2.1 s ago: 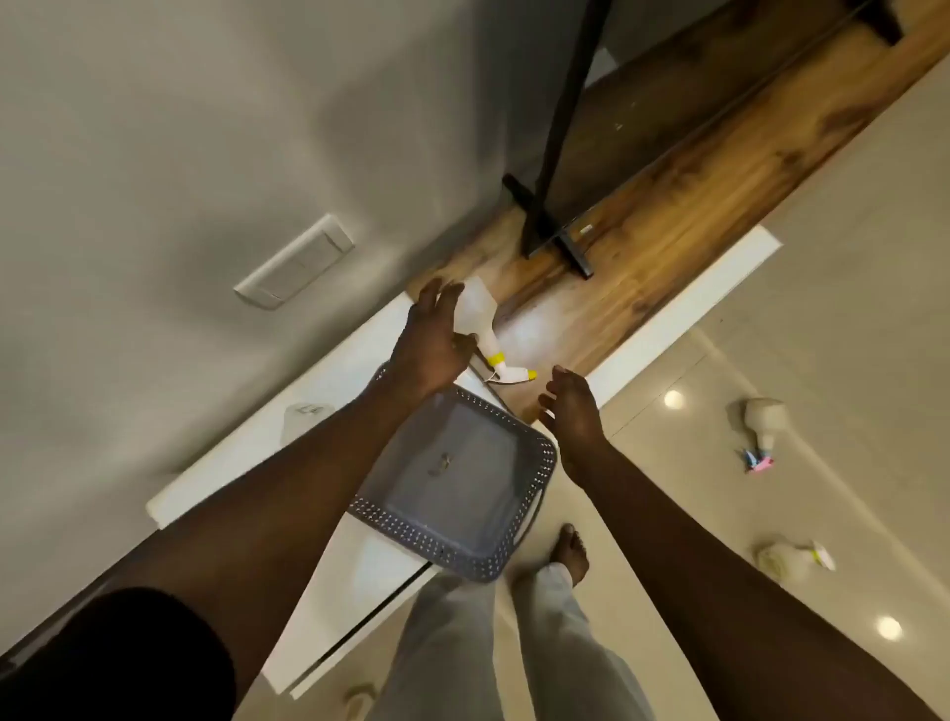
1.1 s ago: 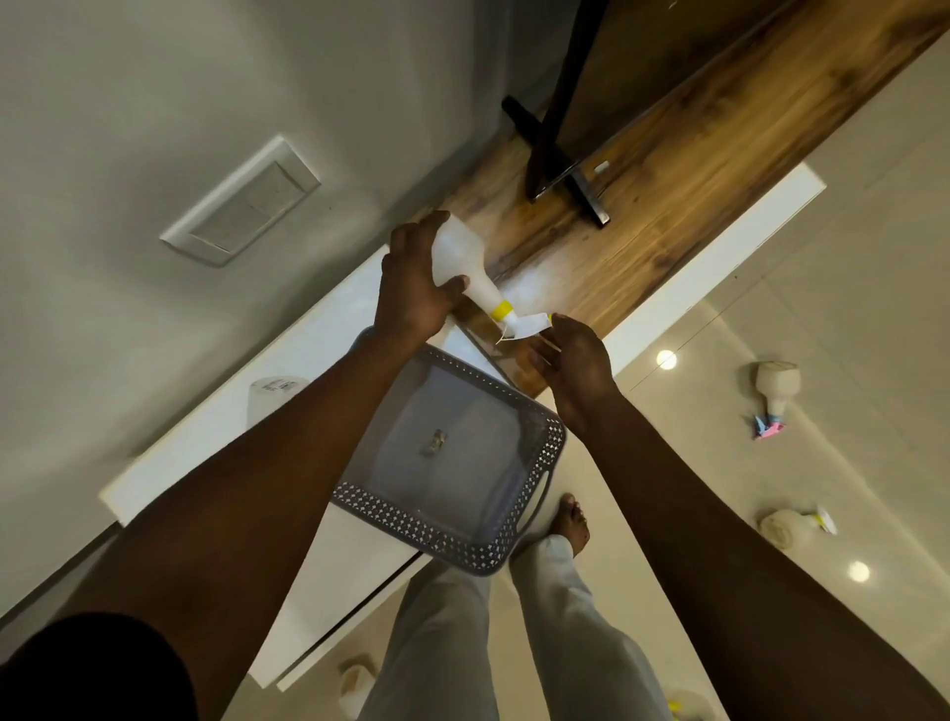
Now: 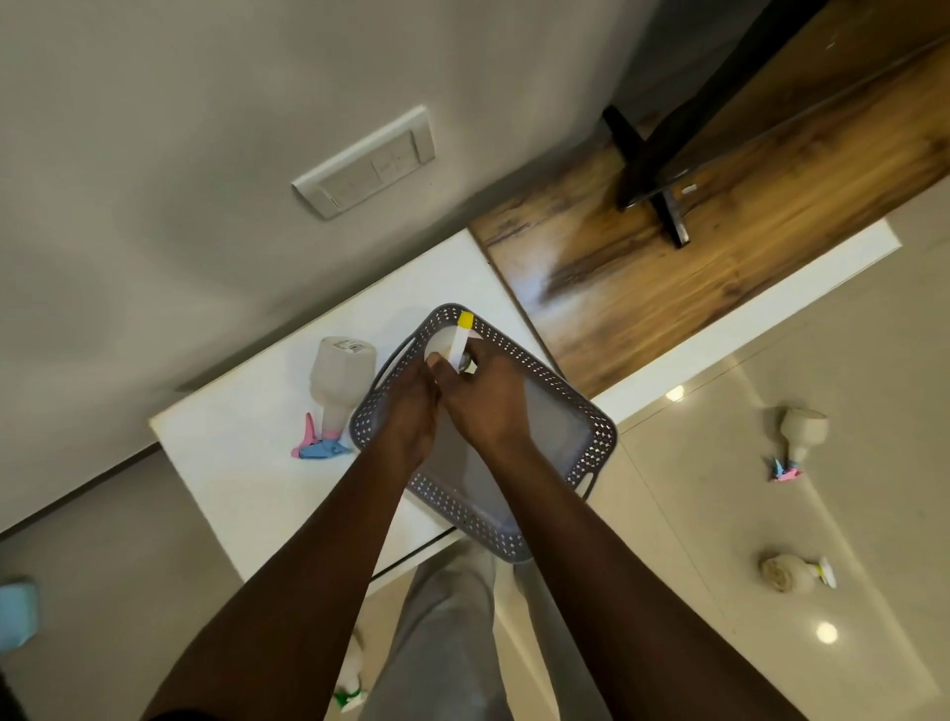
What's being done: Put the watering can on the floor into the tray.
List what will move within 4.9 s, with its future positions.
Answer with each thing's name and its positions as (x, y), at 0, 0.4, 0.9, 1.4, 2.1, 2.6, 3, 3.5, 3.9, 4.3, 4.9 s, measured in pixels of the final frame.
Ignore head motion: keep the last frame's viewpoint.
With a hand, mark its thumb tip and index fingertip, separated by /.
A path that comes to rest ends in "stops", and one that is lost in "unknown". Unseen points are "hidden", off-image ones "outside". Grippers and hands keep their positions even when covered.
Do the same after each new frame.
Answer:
gray perforated plastic tray: (490, 434) (490, 434) (490, 434) (490, 434) (490, 434) (490, 434) (490, 434) (490, 434) (486, 429) (516, 457) (712, 583)
spray bottle with yellow nozzle: (448, 351) (446, 351) (454, 357) (454, 357) (454, 357) (454, 357) (454, 357) (454, 357) (456, 358) (486, 383) (703, 506)
spray bottle with blue head and pink trigger: (340, 384) (340, 384) (340, 384) (328, 396) (361, 443) (404, 414) (412, 418) (405, 415) (413, 418) (441, 442) (654, 557)
left hand: (443, 365)/(456, 361) (439, 360)/(457, 358) (289, 456)/(288, 448) (311, 448)/(304, 445) (284, 439)/(253, 409) (386, 415)/(369, 387) (406, 409)/(388, 378) (382, 349)/(382, 330) (410, 357)/(422, 362) (433, 389)/(441, 393) (666, 498)/(675, 501)
right hand: (440, 357)/(447, 360) (427, 356)/(442, 353) (376, 460)/(386, 435) (313, 365)/(333, 335) (374, 424)/(412, 414) (419, 402)/(427, 398) (431, 407)/(431, 403) (582, 492)/(601, 480) (586, 485)/(588, 475) (620, 527)/(620, 515) (810, 678)/(807, 662)

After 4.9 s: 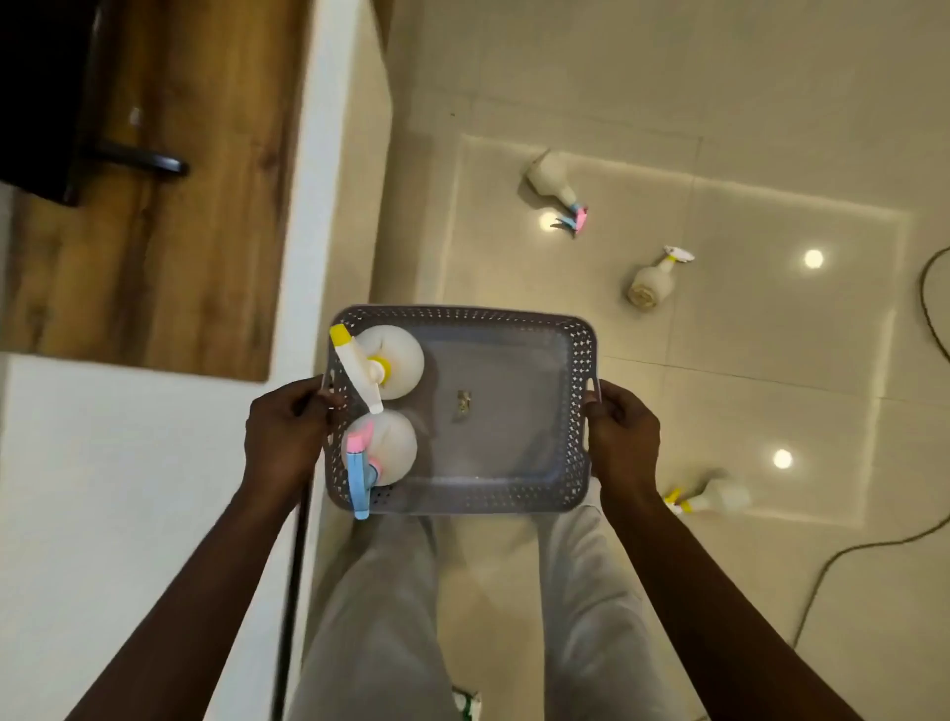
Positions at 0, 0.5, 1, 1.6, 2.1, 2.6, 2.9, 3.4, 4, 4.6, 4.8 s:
gray perforated plastic tray: (462, 407) (575, 353) (564, 345) stops
spray bottle with yellow nozzle: (384, 363) (526, 323) stops
spray bottle with blue head and pink trigger: (380, 447) (526, 377) (523, 364) stops
spray bottle with white head and yellow collar: (653, 282) (653, 282) (653, 282) (653, 282) (653, 276) (586, 316) (565, 320) (570, 326) stops
left hand: (324, 399)/(345, 389) (493, 348)/(497, 342) (510, 340)/(505, 337) (513, 264)/(512, 247) (614, 276)/(614, 269) (576, 323)/(578, 313) (562, 331)/(558, 322) (598, 381)/(600, 378) (571, 188)/(566, 167) (560, 177)/(548, 147) (562, 168)/(548, 141)
right hand: (591, 393)/(590, 380) (664, 344)/(655, 334) (632, 342)/(628, 333) (654, 302)/(667, 308) (649, 267)/(653, 274) (581, 333)/(596, 301) (564, 340)/(575, 301) (612, 364)/(610, 323) (611, 244)/(618, 237) (580, 206)/(578, 211) (595, 211)/(591, 210)

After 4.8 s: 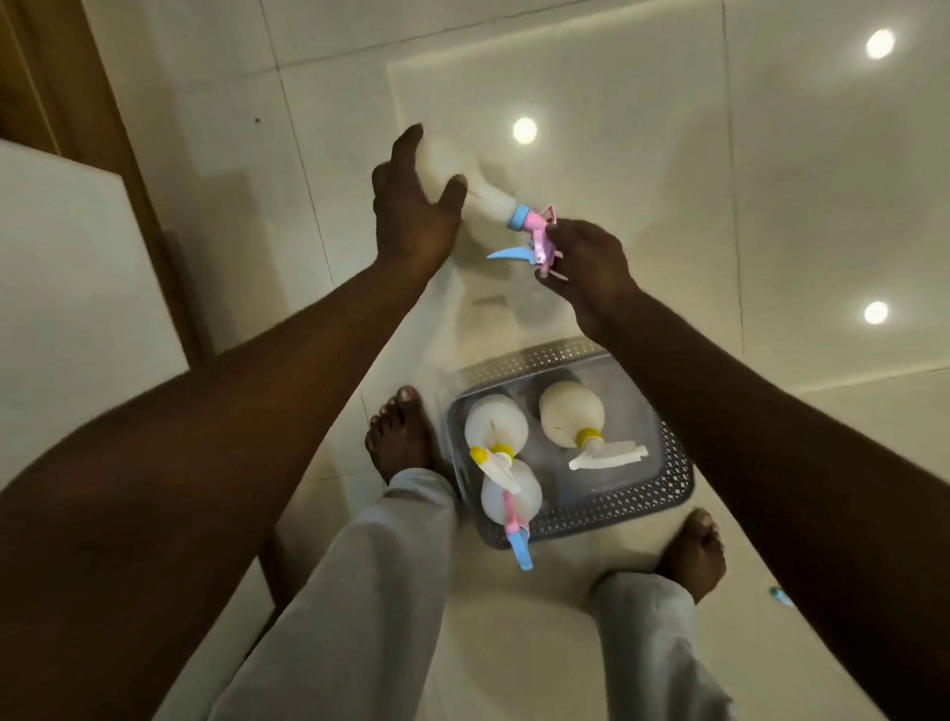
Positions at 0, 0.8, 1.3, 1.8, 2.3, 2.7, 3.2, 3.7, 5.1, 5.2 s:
spray bottle with pink head and blue trigger: (466, 181) (645, 561) (594, 487) (579, 479) (566, 480) stops
spray bottle with blue nozzle and yellow trigger: (782, 596) (782, 596) (782, 596) (782, 596) (782, 596) (782, 596) (877, 554) (790, 495) (628, 399) (634, 406)
left hand: (458, 178)/(414, 129) (631, 562)/(590, 537) (607, 507)/(576, 485) (600, 511)/(607, 517) (663, 563)/(654, 530) (826, 640)/(823, 626) (827, 601)/(828, 598) (827, 613)/(754, 550) (704, 461)/(686, 440) (718, 485)/(698, 457)
right hand: (552, 236)/(543, 237) (732, 680)/(735, 685) (619, 554)/(617, 557) (597, 535)/(607, 528) (712, 591)/(713, 572) (921, 639)/(947, 637) (868, 549)/(894, 562) (835, 500)/(808, 494) (659, 387)/(642, 427) (672, 403)/(655, 439)

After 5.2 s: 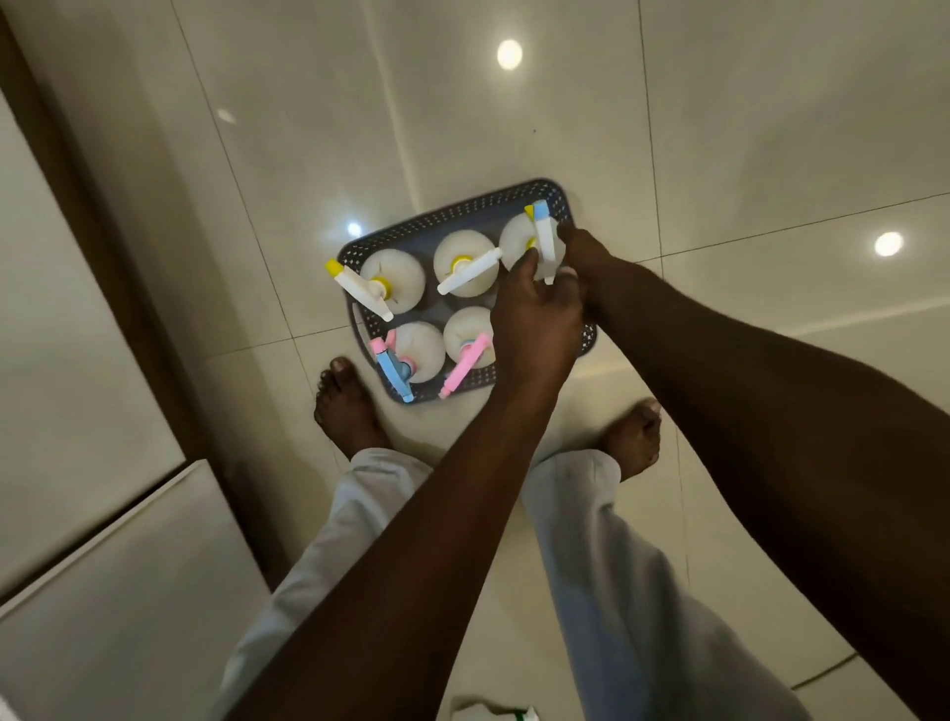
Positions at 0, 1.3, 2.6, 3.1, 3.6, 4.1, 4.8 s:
spray bottle with green trigger: (482, 714) (482, 714) outside outside (516, 574) (558, 381) (543, 323)
left hand: (563, 268)/(553, 250) outside outside outside (494, 615)/(514, 598) (549, 411)/(552, 404) (521, 348)/(528, 340)
right hand: (557, 227)/(536, 263) outside outside outside (502, 622)/(538, 603) (541, 386)/(576, 382) (532, 318)/(546, 320)

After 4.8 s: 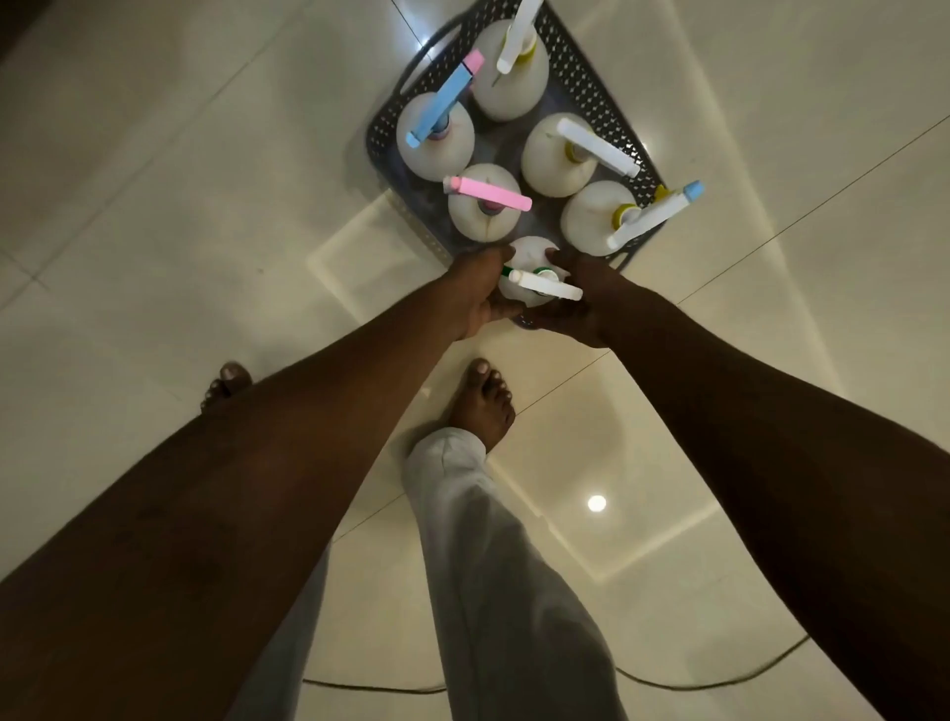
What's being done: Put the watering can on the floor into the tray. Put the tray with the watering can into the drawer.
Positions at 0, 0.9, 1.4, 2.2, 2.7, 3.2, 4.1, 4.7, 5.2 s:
gray perforated plastic tray: (514, 156) (514, 156) (510, 185) outside hidden hidden hidden hidden hidden
spray bottle with yellow nozzle: (509, 68) (509, 68) (487, 87) outside hidden hidden hidden hidden hidden
spray bottle with blue head and pink trigger: (435, 135) (435, 135) (422, 164) outside hidden hidden hidden hidden hidden
spray bottle with white head and yellow collar: (561, 155) (561, 155) (546, 166) outside hidden hidden hidden hidden hidden
spray bottle with pink head and blue trigger: (485, 202) (485, 202) (476, 222) outside hidden hidden hidden hidden hidden
left hand: (515, 256)/(514, 262) (401, 49)/(399, 24) (503, 386)/(497, 357) unknown
right hand: (544, 253)/(535, 272) (634, 293)/(630, 280) (605, 296)/(601, 286) unknown

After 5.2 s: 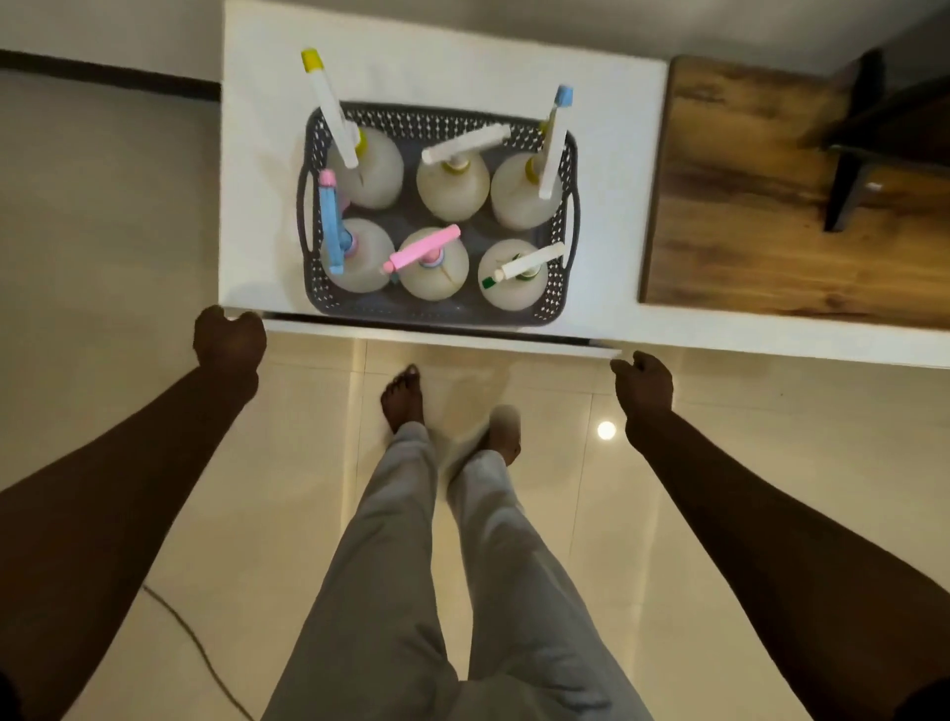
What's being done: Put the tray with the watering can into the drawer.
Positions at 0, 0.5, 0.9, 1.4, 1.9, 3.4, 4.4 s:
gray perforated plastic tray: (439, 214) (439, 214) (439, 214) (439, 214) (439, 214) (419, 440) (431, 398)
spray bottle with yellow nozzle: (365, 165) (365, 165) (365, 165) (365, 165) (365, 165) (341, 382) (374, 346)
spray bottle with blue head and pink trigger: (358, 253) (358, 253) (358, 253) (358, 253) (358, 253) (329, 470) (361, 402)
spray bottle with white head and yellow collar: (453, 181) (453, 181) (453, 181) (453, 181) (453, 181) (430, 401) (453, 351)
spray bottle with pink head and blue trigger: (432, 263) (432, 263) (432, 263) (432, 263) (432, 263) (406, 480) (423, 394)
spray bottle with blue nozzle and yellow trigger: (525, 189) (525, 189) (525, 189) (525, 189) (525, 189) (504, 407) (516, 357)
spray bottle with green trigger: (512, 274) (512, 274) (512, 274) (512, 274) (512, 274) (490, 487) (483, 403)
white drawer: (438, 340) (434, 348) (427, 375) (416, 414) (413, 457) stops
left hand: (247, 317)/(226, 319) (275, 352)/(270, 350) (277, 424)/(242, 387) (263, 520)/(242, 464) (213, 409)/(185, 377) (266, 436)/(283, 424) (324, 389)/(329, 384)
right hand: (615, 361)/(635, 354) (604, 381)/(613, 356) (590, 443)/(606, 410) (565, 524)/(599, 482) (597, 445)/(618, 421) (558, 461)/(541, 450) (537, 410)/(528, 401)

